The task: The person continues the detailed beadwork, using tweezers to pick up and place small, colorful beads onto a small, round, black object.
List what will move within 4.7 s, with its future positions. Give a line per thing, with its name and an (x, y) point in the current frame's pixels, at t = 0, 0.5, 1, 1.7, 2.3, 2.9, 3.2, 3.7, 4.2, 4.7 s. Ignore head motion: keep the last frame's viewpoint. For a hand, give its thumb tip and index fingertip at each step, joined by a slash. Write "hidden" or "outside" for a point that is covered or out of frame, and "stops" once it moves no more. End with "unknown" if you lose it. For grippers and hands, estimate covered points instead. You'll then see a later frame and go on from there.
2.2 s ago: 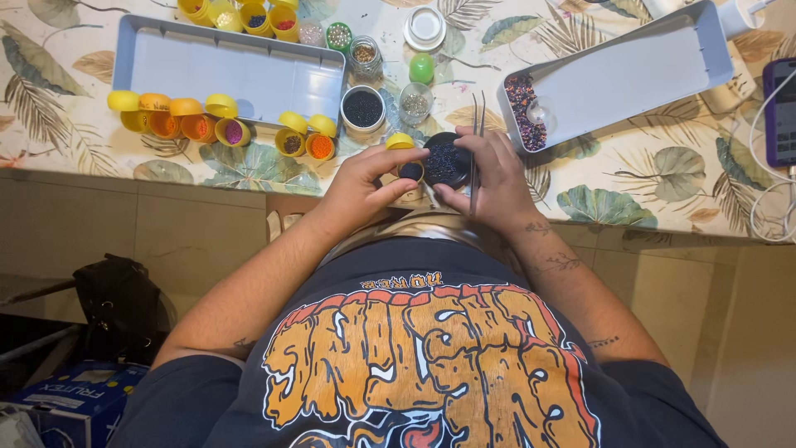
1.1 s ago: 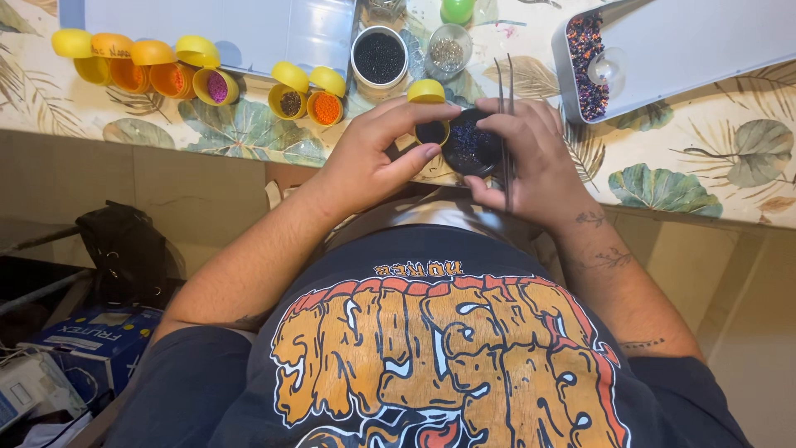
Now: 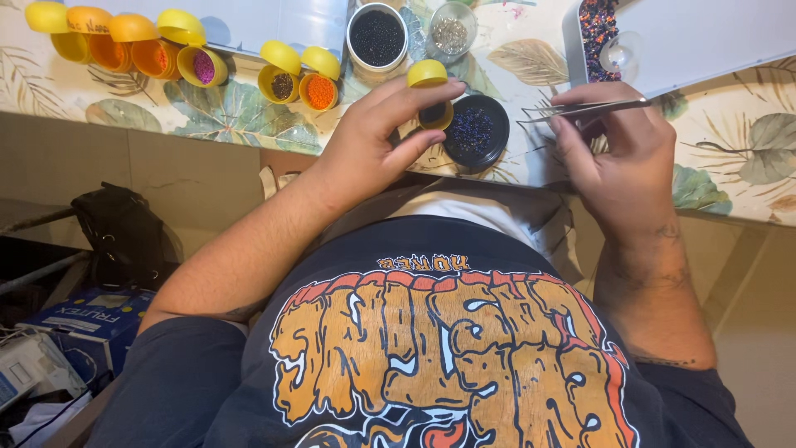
metal tweezers: (585, 109) (578, 133) (565, 135) (566, 119) (579, 127) (559, 130) (561, 126) (561, 128) (590, 122) (552, 115)
yellow flip-top capsule of black beads: (433, 106) (432, 95) (426, 90) (431, 95) stops
left hand: (444, 131)/(458, 90) (446, 122)/(455, 78) (442, 118)/(450, 71) (447, 126)/(454, 76) (448, 128)/(458, 84) stops
right hand: (559, 115)/(561, 106) (535, 127)/(547, 121) (527, 130)/(533, 124) (510, 117)/(524, 110) (537, 122)/(542, 117) (523, 126)/(529, 118) (525, 123)/(531, 117) (524, 124)/(529, 121) (540, 121)/(548, 118) (492, 116)/(503, 109)

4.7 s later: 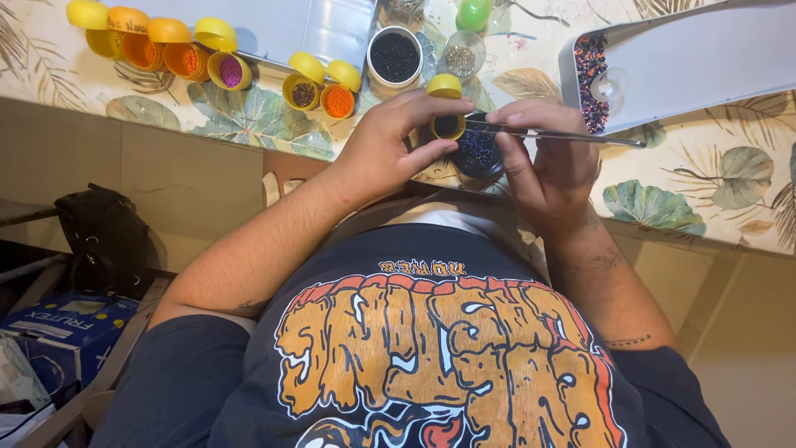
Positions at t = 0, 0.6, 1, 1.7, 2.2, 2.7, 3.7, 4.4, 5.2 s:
metal tweezers: (555, 134) (559, 144) (559, 144) (557, 140) (579, 136) (572, 130) (563, 132) (532, 132) (563, 153)
right hand: (501, 132)/(512, 127) (520, 138)/(526, 137) (526, 138)/(531, 132) (525, 137)/(527, 130) (524, 133)/(534, 130) (530, 130)/(537, 125) (525, 130)/(531, 126) (482, 131)/(490, 122) (540, 145)/(559, 140)

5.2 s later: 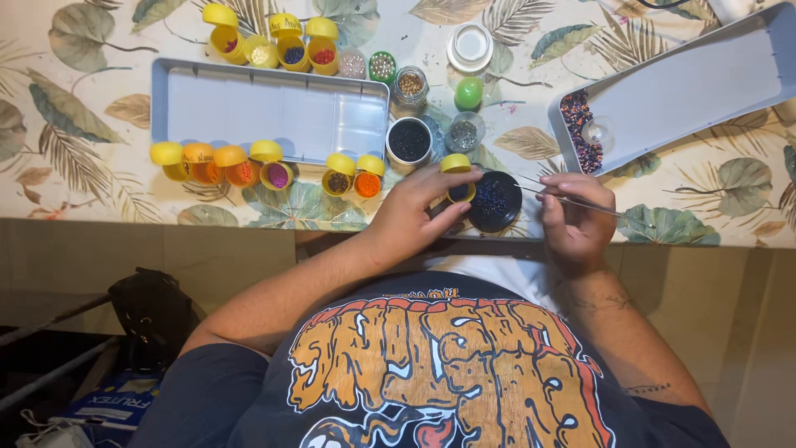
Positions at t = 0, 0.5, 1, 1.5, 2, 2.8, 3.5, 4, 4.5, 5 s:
metal tweezers: (568, 199) (575, 199) (580, 184) (570, 189) (565, 188) (565, 187) (558, 184) (566, 185) (561, 189) (563, 192)
right hand: (547, 195)/(562, 188) (554, 193)/(567, 188) (537, 184)/(551, 179) (528, 189)/(536, 188) (528, 188)/(535, 187) (528, 190)/(535, 189) (512, 188)/(525, 182) (526, 191)/(534, 189) stops

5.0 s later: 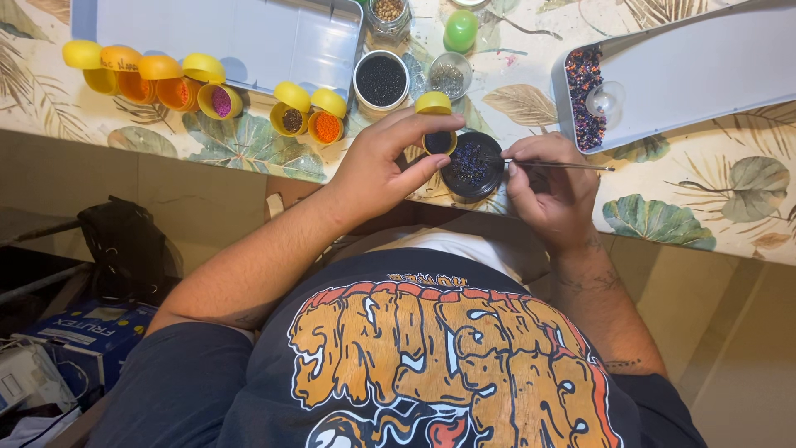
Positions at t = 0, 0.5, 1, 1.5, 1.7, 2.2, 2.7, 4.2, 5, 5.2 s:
metal tweezers: (551, 164) (554, 166) (534, 162) (552, 155) (548, 155) (547, 155) (550, 155) (558, 163) (549, 159) (546, 158)
right hand: (509, 160)/(517, 160) (512, 159)/(517, 160) (482, 152)/(495, 147) (509, 153)/(517, 152) (505, 151)/(513, 151) (506, 150)/(512, 149) (511, 152)/(519, 151) (515, 155)/(518, 150) (503, 154)/(505, 155) (501, 154)/(503, 154)

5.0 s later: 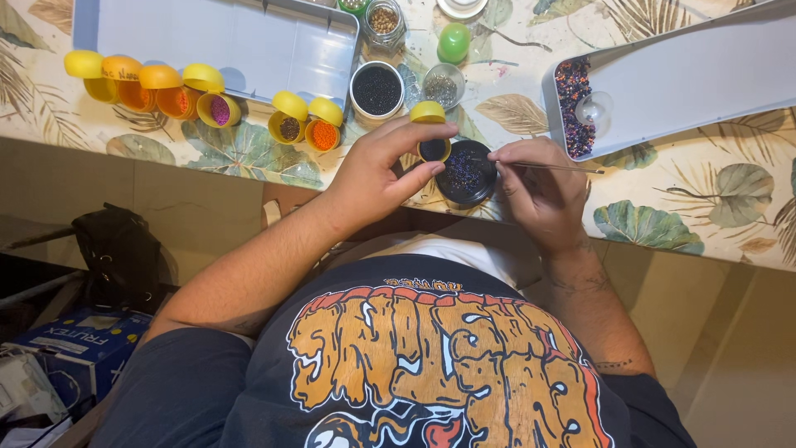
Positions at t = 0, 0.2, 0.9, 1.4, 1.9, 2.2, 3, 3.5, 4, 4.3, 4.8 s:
right hand: (496, 161)/(499, 162) (495, 161)/(496, 161) (491, 160)/(494, 156) (503, 157)/(508, 154) (493, 154)/(497, 149) (492, 152)/(496, 149) (492, 151)/(492, 148) (476, 158)/(483, 151) (496, 155)/(501, 154) (489, 155)/(493, 154) (488, 155)/(490, 151)

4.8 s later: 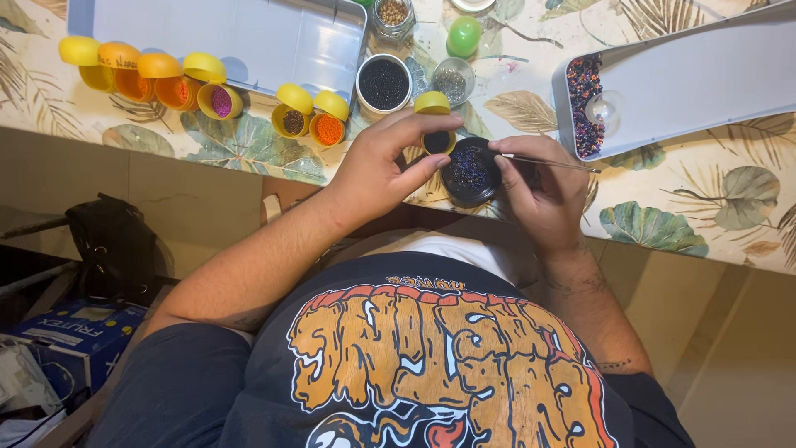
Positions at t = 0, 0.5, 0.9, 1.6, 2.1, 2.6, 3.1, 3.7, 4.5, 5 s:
metal tweezers: (542, 162) (556, 162) (534, 169) hidden hidden (638, 181) (512, 171) (514, 170) (567, 165) (563, 174)
right hand: (496, 153)/(499, 149) (508, 155)/(511, 151) (479, 159)/(488, 152) (703, 404)/(604, 390) outside (618, 175)/(570, 156) (466, 202)/(497, 168) (463, 200)/(497, 164) (542, 165)/(543, 150) (508, 184)/(519, 173)

